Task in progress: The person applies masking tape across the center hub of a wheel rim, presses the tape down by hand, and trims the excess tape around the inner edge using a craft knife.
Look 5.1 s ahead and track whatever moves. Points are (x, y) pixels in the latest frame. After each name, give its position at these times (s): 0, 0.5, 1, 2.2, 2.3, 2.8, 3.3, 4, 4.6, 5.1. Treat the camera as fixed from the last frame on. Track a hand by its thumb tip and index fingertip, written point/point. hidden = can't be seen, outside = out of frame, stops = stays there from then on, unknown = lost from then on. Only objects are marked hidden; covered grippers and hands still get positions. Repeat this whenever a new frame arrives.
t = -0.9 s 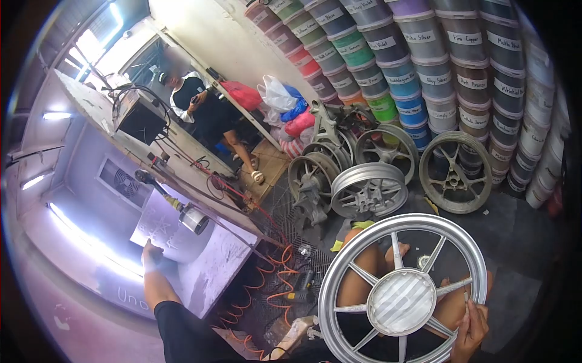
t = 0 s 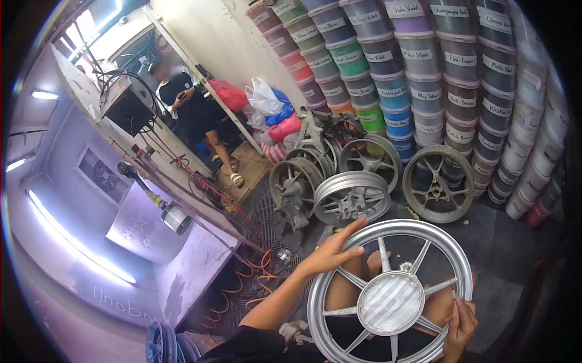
left hand: (360, 248)/(360, 217) (132, 176)/(129, 174) (129, 186)/(133, 180) (359, 259)/(359, 226) (360, 259)/(360, 226) (358, 259)/(359, 226) (359, 260)/(361, 227) (349, 220)/(342, 194) (317, 160)/(315, 143) (304, 163)/(307, 151)

